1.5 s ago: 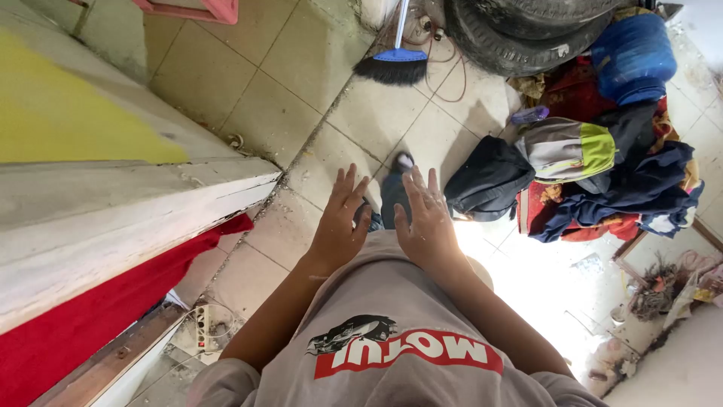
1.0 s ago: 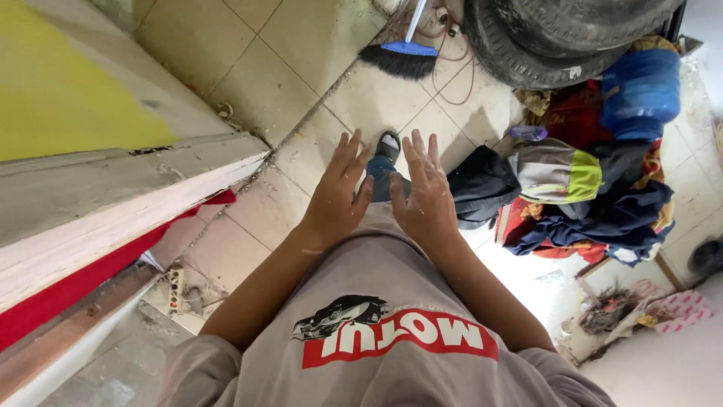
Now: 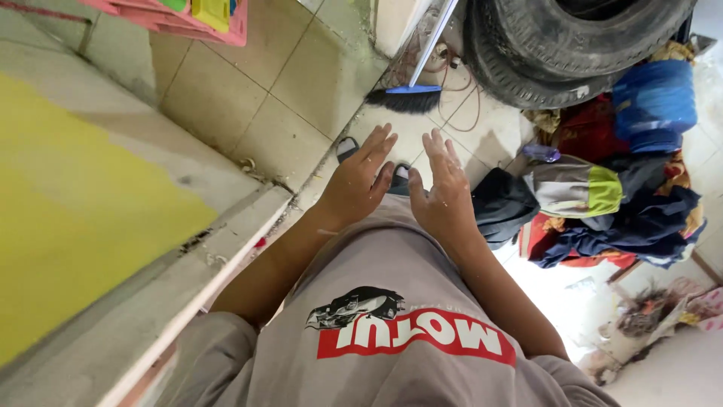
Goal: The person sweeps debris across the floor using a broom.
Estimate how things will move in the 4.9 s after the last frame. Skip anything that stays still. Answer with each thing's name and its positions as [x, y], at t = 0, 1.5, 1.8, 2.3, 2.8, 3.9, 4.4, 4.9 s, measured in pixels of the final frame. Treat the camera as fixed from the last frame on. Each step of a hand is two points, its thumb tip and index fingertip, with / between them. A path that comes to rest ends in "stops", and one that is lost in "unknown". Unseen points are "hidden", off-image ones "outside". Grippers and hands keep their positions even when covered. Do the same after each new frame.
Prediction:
blue broom with black bristles: [430, 47] [430, 47] [430, 47] [468, 2] outside [427, 13] [370, 58] [299, 73]
left hand: [390, 167]/[394, 135] [407, 72]/[415, 37] [405, 70]/[412, 32] [447, 1]/outside outside [435, 40]/[440, 14] [399, 54]/[401, 46] [345, 85]/[344, 92]
right hand: [414, 173]/[426, 135] outside outside outside outside outside [336, 50]/[368, 17] [279, 132]/[280, 111]

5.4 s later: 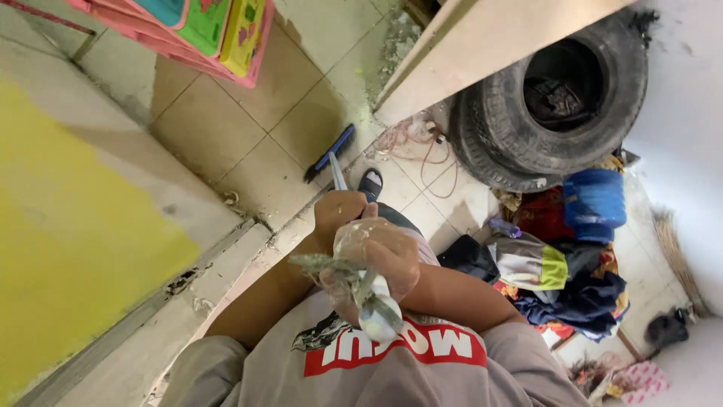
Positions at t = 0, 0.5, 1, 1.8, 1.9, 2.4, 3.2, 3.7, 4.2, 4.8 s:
blue broom with black bristles: [340, 183] [318, 150] [322, 145] [295, 131] [288, 130] [270, 126] [284, 97] [299, 74] [282, 56] [281, 52]
left hand: [375, 202]/[366, 208] [359, 167]/[354, 171] [371, 148]/[358, 164] [342, 139]/[332, 151] [335, 139]/[324, 150] [313, 141]/[302, 147] [333, 126]/[313, 129] [352, 103]/[334, 101] [323, 79]/[303, 81] [307, 90]/[285, 84]
right hand: [332, 264]/[348, 259] [338, 208]/[335, 190] [352, 188]/[357, 169] [321, 173]/[329, 155] [311, 172]/[319, 154] [275, 175]/[284, 152] [280, 152]/[285, 129] [309, 106]/[311, 85] [275, 90]/[278, 71] [221, 65]/[237, 51]

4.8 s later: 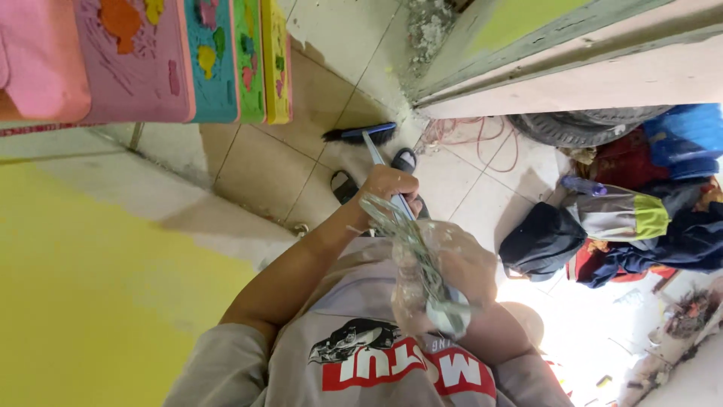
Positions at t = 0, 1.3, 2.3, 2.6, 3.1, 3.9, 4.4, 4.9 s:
blue broom with black bristles: [376, 156] [390, 42] outside outside outside outside outside outside
left hand: [420, 197]/[398, 196] [436, 73]/[431, 62] outside outside outside outside outside outside
right hand: [400, 273]/[410, 255] [465, 28]/[544, 16] outside outside outside outside outside outside

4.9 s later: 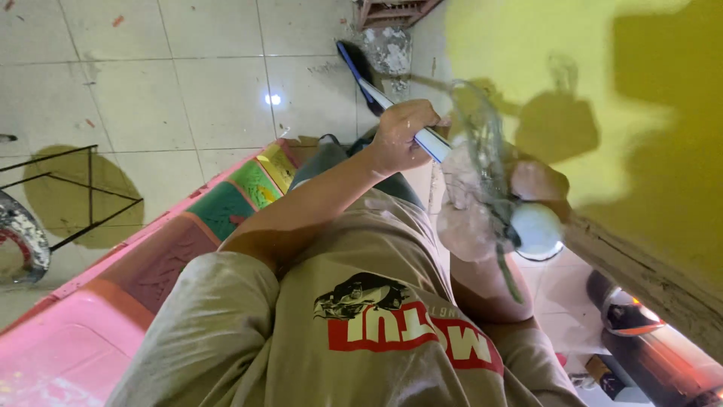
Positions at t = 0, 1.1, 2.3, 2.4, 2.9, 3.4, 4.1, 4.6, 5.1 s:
blue broom with black bristles: [382, 99] [349, 57] [343, 43] [338, 32] [328, 37] [349, 36] outside [321, 38] [340, 52]
left hand: [446, 126]/[433, 126] [398, 120]/[375, 123] [357, 129]/[357, 118] [338, 114]/[335, 110] [346, 92]/[336, 96] [354, 129]/[349, 124] [310, 104]/[302, 80] [270, 127]/[268, 99] [311, 104]/[308, 86]
right hand: [489, 207]/[484, 196] [382, 166]/[388, 163] [344, 105]/[351, 110] [326, 92]/[326, 101] [321, 83]/[325, 89] [340, 119]/[347, 123] [235, 9]/[250, 51] [69, 60]/[74, 88] [212, 44]/[204, 69]

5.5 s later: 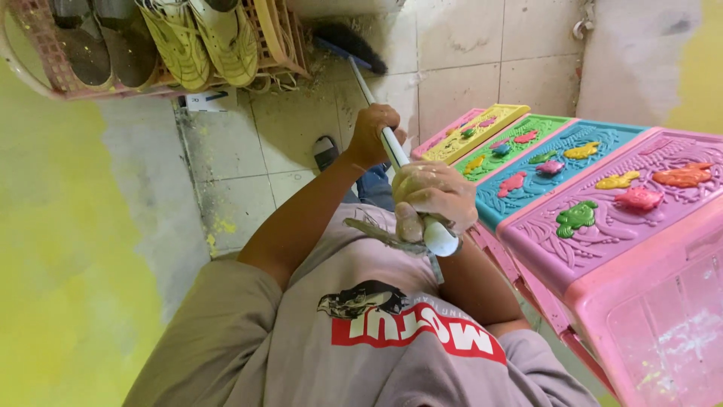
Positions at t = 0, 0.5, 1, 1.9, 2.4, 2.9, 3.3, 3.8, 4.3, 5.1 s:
blue broom with black bristles: [368, 95] [379, 103] [363, 120] [358, 132] [397, 94] [378, 97] [377, 111] [383, 85] [344, 132] [330, 123]
left hand: [402, 133]/[389, 133] [428, 140]/[408, 141] [401, 155]/[389, 153] [397, 160]/[388, 159] [444, 145]/[426, 145] [425, 130]/[412, 127] [441, 157]/[420, 158] [432, 119]/[413, 119] [399, 160]/[391, 160] [403, 145]/[389, 153]
right hand: [396, 199]/[407, 204] [444, 237]/[457, 239] [390, 234]/[401, 240] [382, 239]/[395, 247] [443, 291]/[449, 267] [431, 174]/[440, 180] [455, 271]/[470, 270] [427, 161]/[436, 166] [399, 243]/[412, 247] [373, 296]/[403, 287]

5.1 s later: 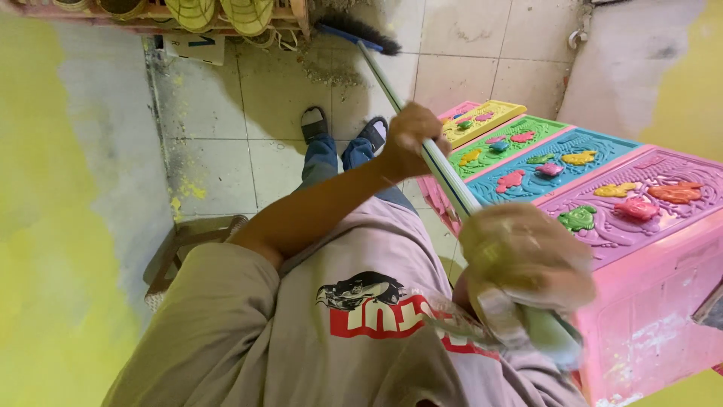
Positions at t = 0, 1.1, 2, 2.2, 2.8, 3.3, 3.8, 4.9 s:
blue broom with black bristles: [391, 96] [357, 101] [343, 175] [340, 191] [283, 202] [286, 225] [343, 224] [245, 237]
left hand: [439, 130]/[425, 136] [406, 132]/[399, 133] [380, 175]/[371, 180] [375, 192]/[367, 195] [331, 203]/[327, 211] [342, 223]/[333, 230] [391, 246]/[377, 242] [323, 250]/[310, 243]
right hand: [473, 290]/[499, 282] [401, 266]/[406, 252] [381, 307]/[392, 311] [374, 328]/[386, 329] [310, 380]/[324, 363] [312, 393]/[326, 380] [347, 403]/[360, 389] outside

